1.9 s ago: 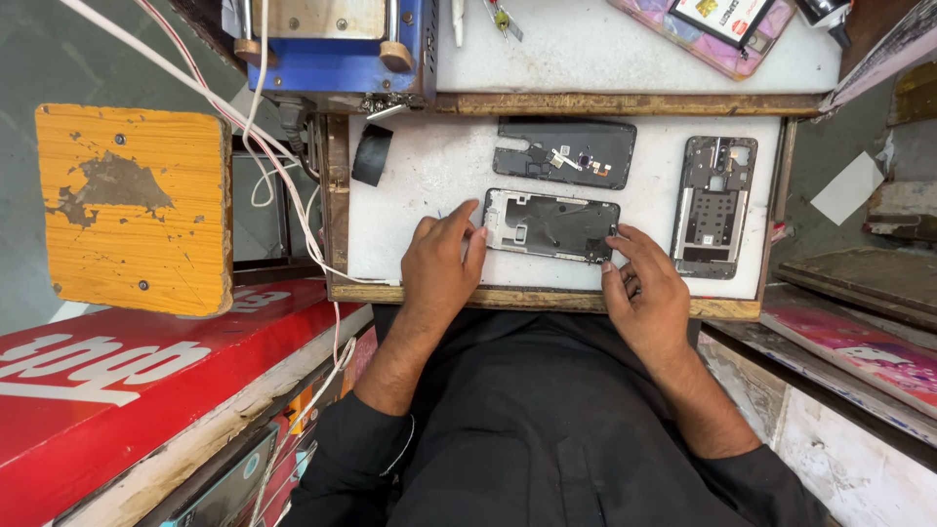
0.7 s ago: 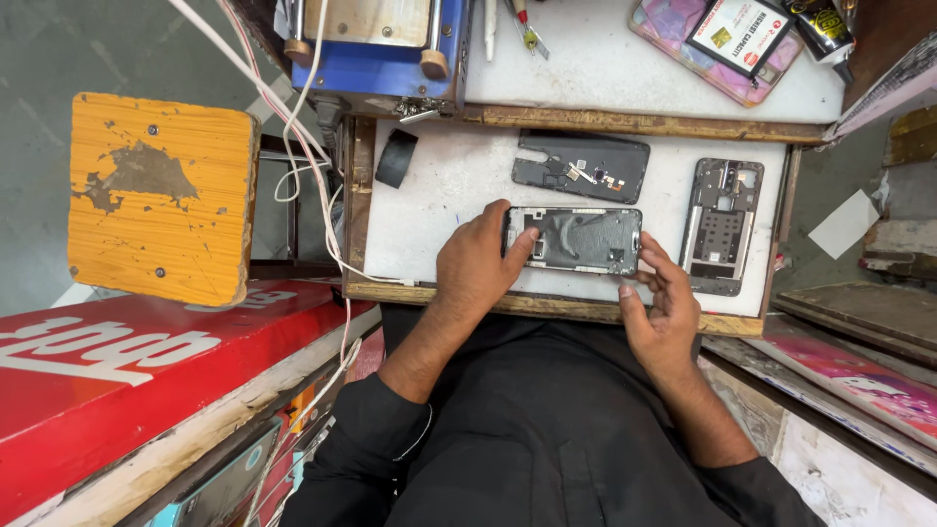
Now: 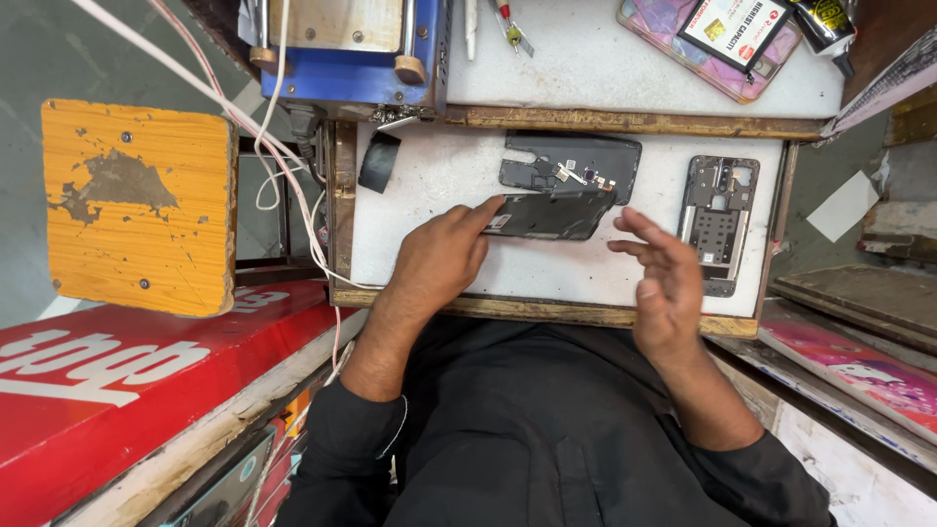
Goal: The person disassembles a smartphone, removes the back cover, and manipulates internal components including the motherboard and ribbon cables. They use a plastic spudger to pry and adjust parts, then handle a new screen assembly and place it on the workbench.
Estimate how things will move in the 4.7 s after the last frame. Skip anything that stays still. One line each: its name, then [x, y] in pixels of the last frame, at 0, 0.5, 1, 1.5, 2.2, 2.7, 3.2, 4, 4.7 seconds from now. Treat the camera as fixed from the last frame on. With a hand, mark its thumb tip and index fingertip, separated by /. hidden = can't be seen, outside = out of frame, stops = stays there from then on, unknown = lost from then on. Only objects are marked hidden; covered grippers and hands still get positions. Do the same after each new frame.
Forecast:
opened smartphone chassis with motherboard: [548, 217] [504, 219] [528, 213] [536, 211] [536, 213] [544, 217] [549, 228] [552, 221] [554, 221]
left hand: [482, 239]/[497, 194] [479, 253]/[491, 236] [518, 279]/[534, 285] [520, 276]/[541, 273] [516, 277]/[535, 266] [516, 279]/[531, 270] [510, 282]/[531, 266] [544, 277]/[543, 251] [548, 267]/[546, 255]
right hand: [643, 278]/[645, 231] [618, 254]/[611, 231] [574, 247]/[570, 224] [574, 252]/[576, 245] [578, 247]/[575, 240] [578, 248]/[579, 246] [586, 243]/[575, 218] [578, 246]/[573, 229] [588, 245]/[582, 228]

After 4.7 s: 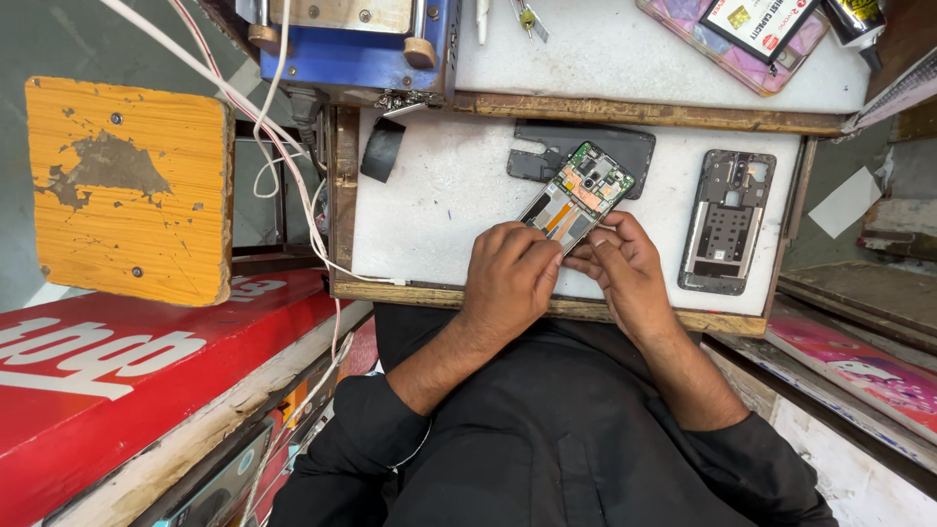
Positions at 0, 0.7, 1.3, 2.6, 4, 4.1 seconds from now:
left hand: [559, 259]/[557, 247] [573, 256]/[565, 237] [534, 234]/[526, 233] [535, 246]/[526, 236] [550, 238]/[535, 233] [549, 238]/[534, 234]
right hand: [599, 238]/[592, 220] [594, 239]/[589, 215] [592, 245]/[587, 222] [602, 241]/[601, 206] [582, 245]/[595, 208] [582, 246]/[596, 208]

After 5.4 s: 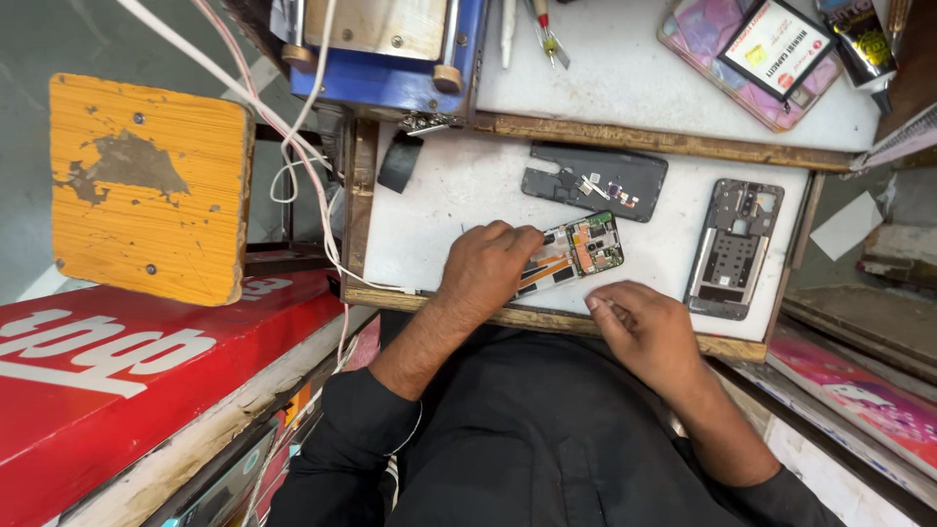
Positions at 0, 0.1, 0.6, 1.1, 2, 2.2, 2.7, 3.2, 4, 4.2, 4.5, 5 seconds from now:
opened smartphone chassis with motherboard: [553, 255] [554, 256] [556, 257] [550, 257] [563, 270] stops
left hand: [530, 252]/[531, 244] [530, 252]/[533, 243] [529, 248]/[532, 229] [472, 289]/[479, 270] [503, 293]/[505, 269] [513, 291]/[516, 265] [530, 302]/[533, 275] stops
right hand: [594, 303]/[593, 295] [578, 309]/[574, 287] [543, 313]/[541, 288] [541, 315]/[540, 290] [543, 324]/[546, 284] [545, 323]/[552, 273] [547, 317]/[564, 260] [542, 319]/[558, 260] [539, 313]/[545, 267] stops

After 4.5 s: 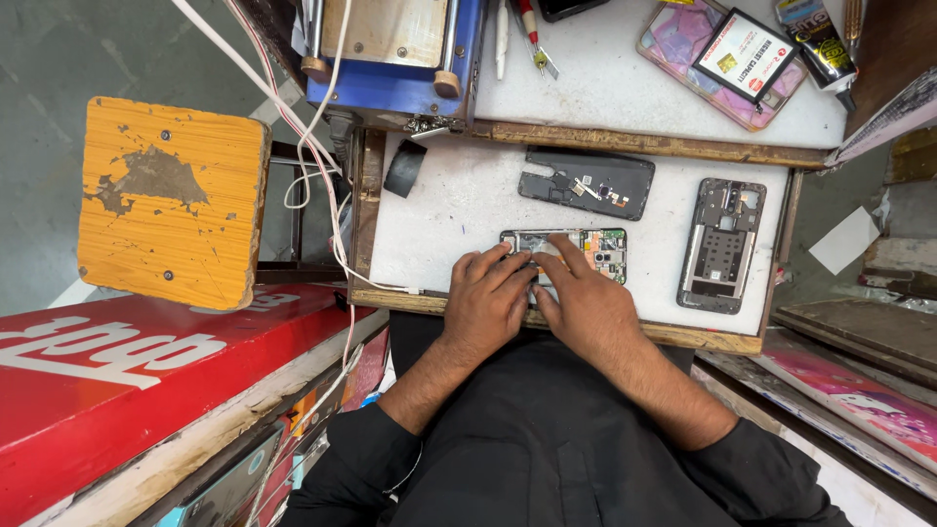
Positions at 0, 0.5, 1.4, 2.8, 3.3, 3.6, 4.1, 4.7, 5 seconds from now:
left hand: [527, 290]/[531, 268] [527, 291]/[531, 268] [535, 246]/[540, 231] [526, 264]/[533, 256] [520, 274]/[531, 266] [532, 290]/[537, 280] [520, 262]/[518, 233] [529, 245]/[535, 216] [529, 254]/[542, 228]
right hand: [537, 295]/[540, 256] [537, 298]/[541, 256] [553, 299]/[553, 269] [555, 289]/[557, 261] [564, 291]/[565, 256] [567, 292]/[561, 273] [566, 296]/[562, 284] stops

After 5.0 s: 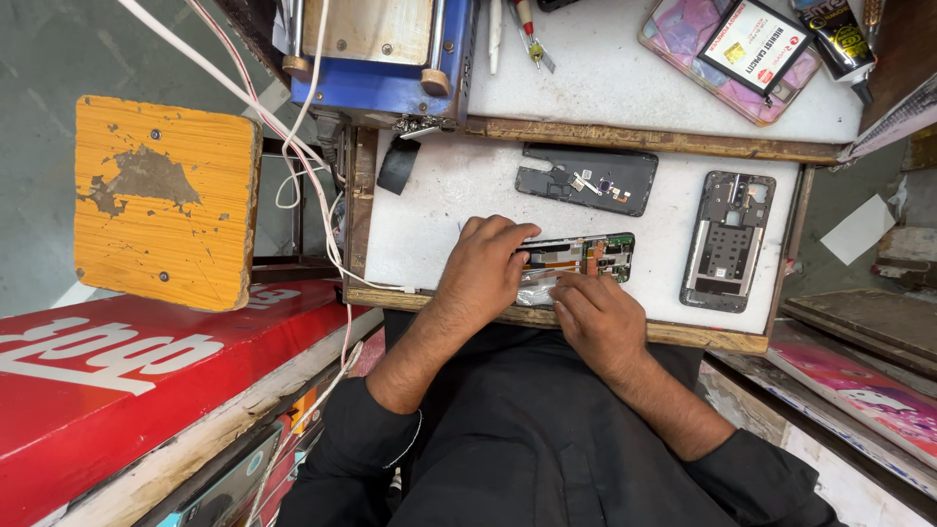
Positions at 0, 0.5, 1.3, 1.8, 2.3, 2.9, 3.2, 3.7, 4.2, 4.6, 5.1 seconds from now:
opened smartphone chassis with motherboard: [567, 262] [582, 230] [592, 239] [585, 209] [591, 226] [593, 219] [589, 216] [570, 212] [548, 210] [551, 211] [563, 219]
left hand: [522, 257]/[535, 229] [526, 275]/[524, 264] [538, 278]/[545, 257] [538, 266]/[542, 246] [550, 274]/[551, 256] [553, 279]/[551, 259] [551, 279]/[553, 260] [543, 273]/[547, 254] [522, 266]/[527, 246] [529, 269]/[528, 246] [528, 271]/[529, 244]
right hand: [558, 301]/[556, 291] [573, 287]/[563, 268] [590, 275]/[574, 269] [568, 274]/[559, 248] [568, 272]/[564, 259] [563, 265]/[562, 261] [560, 266]/[564, 264] [581, 266]/[575, 256] [585, 289]/[602, 287] [556, 295]/[549, 278] [571, 265]/[548, 252]

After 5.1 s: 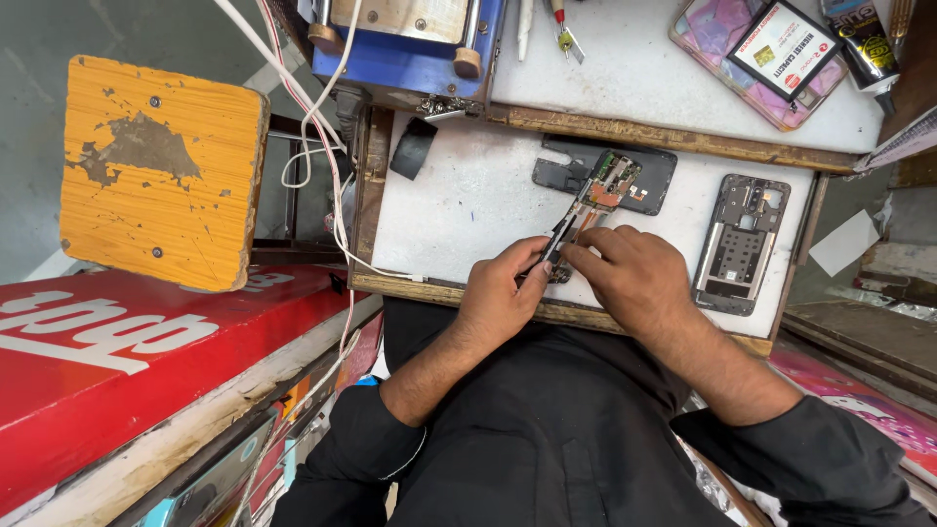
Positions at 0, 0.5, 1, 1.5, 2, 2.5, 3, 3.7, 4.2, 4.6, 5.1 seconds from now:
opened smartphone chassis with motherboard: [586, 215] [580, 214] [578, 212] [581, 217] [579, 218] [581, 213] [574, 201] [603, 205] [589, 213] [605, 211] [619, 221]
left hand: [547, 267]/[549, 239] [545, 263]/[546, 236] [539, 260]/[542, 237] [546, 266]/[549, 239] [545, 266]/[546, 239] [545, 266]/[546, 238] [537, 256]/[537, 232] [555, 266]/[557, 245] [554, 268]/[554, 247] [553, 270]/[554, 252] [560, 275]/[563, 261]
right hand: [592, 262]/[569, 248] [584, 253]/[567, 239] [582, 260]/[565, 245] [586, 264]/[565, 246] [584, 263]/[565, 246] [585, 260]/[568, 243] [565, 261]/[569, 249] [578, 248]/[583, 246] [575, 243]/[578, 241] [577, 253]/[582, 244] [573, 249]/[584, 230]

